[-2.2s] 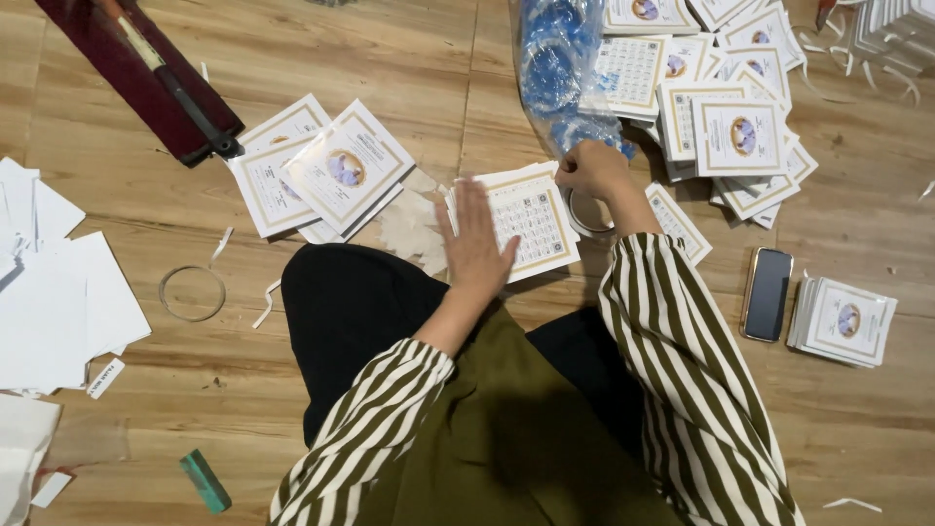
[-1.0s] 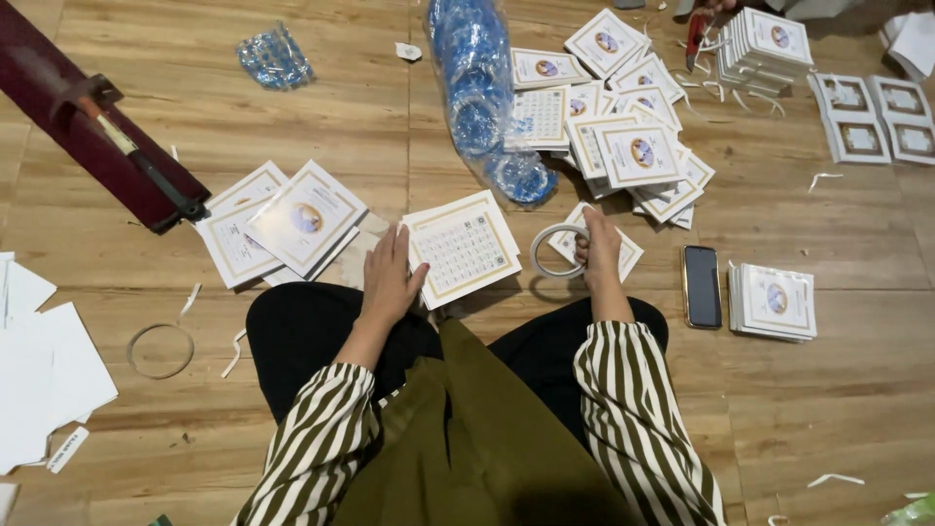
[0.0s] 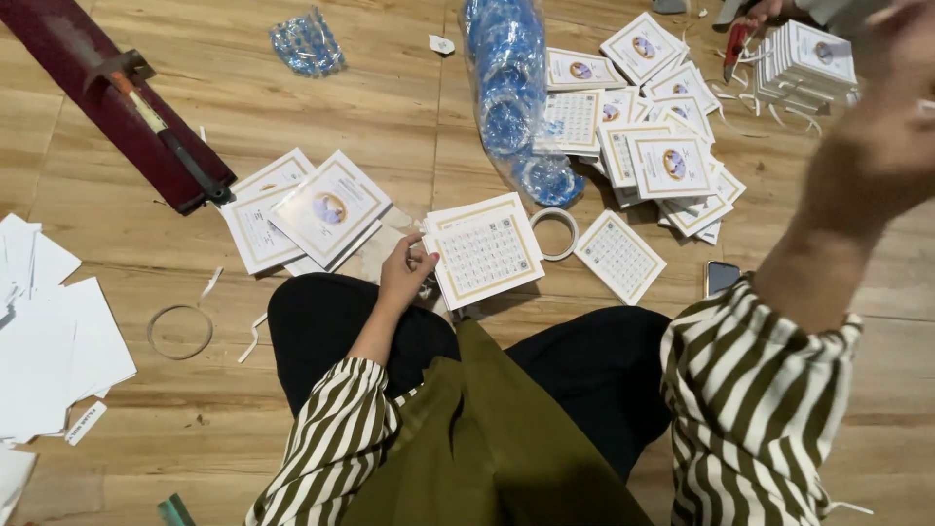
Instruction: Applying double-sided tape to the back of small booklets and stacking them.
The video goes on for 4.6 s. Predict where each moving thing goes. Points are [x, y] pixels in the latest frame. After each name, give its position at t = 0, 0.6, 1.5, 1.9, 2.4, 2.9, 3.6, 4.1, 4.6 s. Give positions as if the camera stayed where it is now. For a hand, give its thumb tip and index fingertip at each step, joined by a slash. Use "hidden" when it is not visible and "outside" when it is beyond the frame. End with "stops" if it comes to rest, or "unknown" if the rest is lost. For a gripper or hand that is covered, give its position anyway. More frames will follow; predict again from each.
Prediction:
roll of white double-sided tape: [552, 234] [552, 234] [552, 234] [552, 234] [552, 234] [552, 234] [546, 253] [561, 223] [491, 282]
white booklet with gold border: [484, 250] [482, 253] [477, 242] [313, 220] [339, 195] [344, 203] [282, 222] [298, 218] [294, 227]
left hand: [437, 255]/[422, 238] [435, 260]/[423, 251] [417, 238]/[417, 230] [260, 209]/[196, 186] [388, 229]/[370, 190] [360, 238]/[343, 210] [311, 214]/[283, 175] [363, 243]/[362, 223] [482, 267]/[476, 256]
right hand: [877, 19]/[852, 29] [595, 229]/[617, 186] [551, 288]/[555, 270] [550, 279]/[554, 262] [541, 281]/[541, 251] [540, 282]/[539, 257] [551, 269]/[554, 271] [587, 236]/[584, 234] [517, 271]/[512, 264]

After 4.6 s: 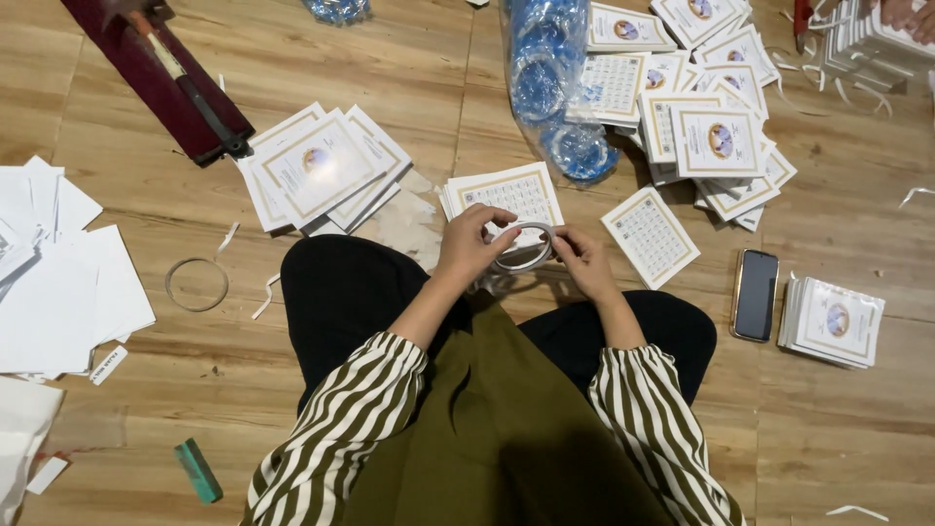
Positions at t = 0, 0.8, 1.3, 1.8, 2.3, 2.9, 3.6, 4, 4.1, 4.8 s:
roll of white double-sided tape: [522, 247] [521, 262] [518, 281] [513, 271] [504, 270] [502, 272] [512, 272] [562, 253] [574, 240] [592, 256]
left hand: [516, 232]/[511, 219] [498, 254]/[492, 247] [498, 278]/[496, 272] [460, 264]/[449, 251] [465, 264]/[458, 246] [463, 265]/[456, 248] [472, 261]/[459, 252] stops
right hand: [552, 238]/[547, 230] [542, 255]/[536, 248] [511, 275]/[510, 268] [498, 258]/[503, 260] [482, 252]/[488, 256] [480, 252]/[488, 256] [485, 252]/[492, 256] [531, 236]/[538, 234] [548, 232]/[555, 230] [566, 235]/[576, 232]

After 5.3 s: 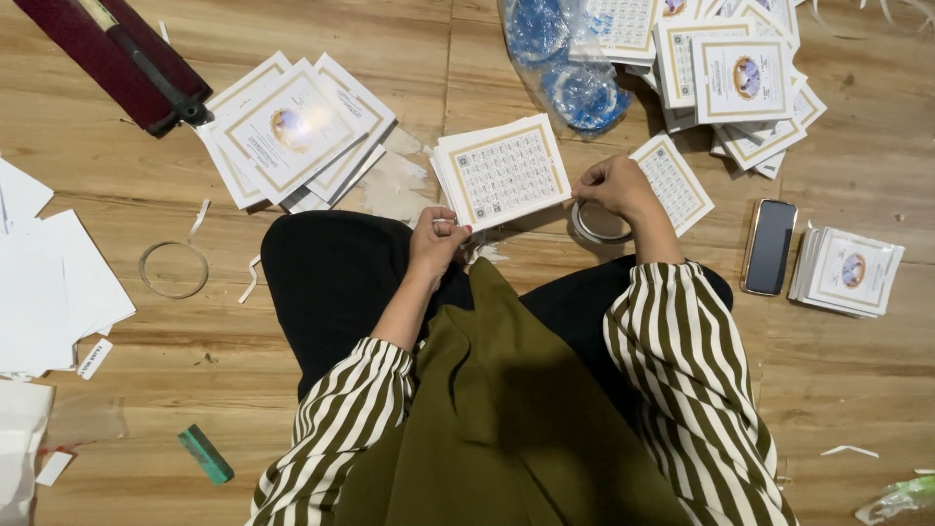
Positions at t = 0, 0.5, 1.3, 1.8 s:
left hand: [465, 229]/[450, 218] [465, 229]/[450, 218] [557, 234]/[547, 181] [515, 270]/[488, 212]

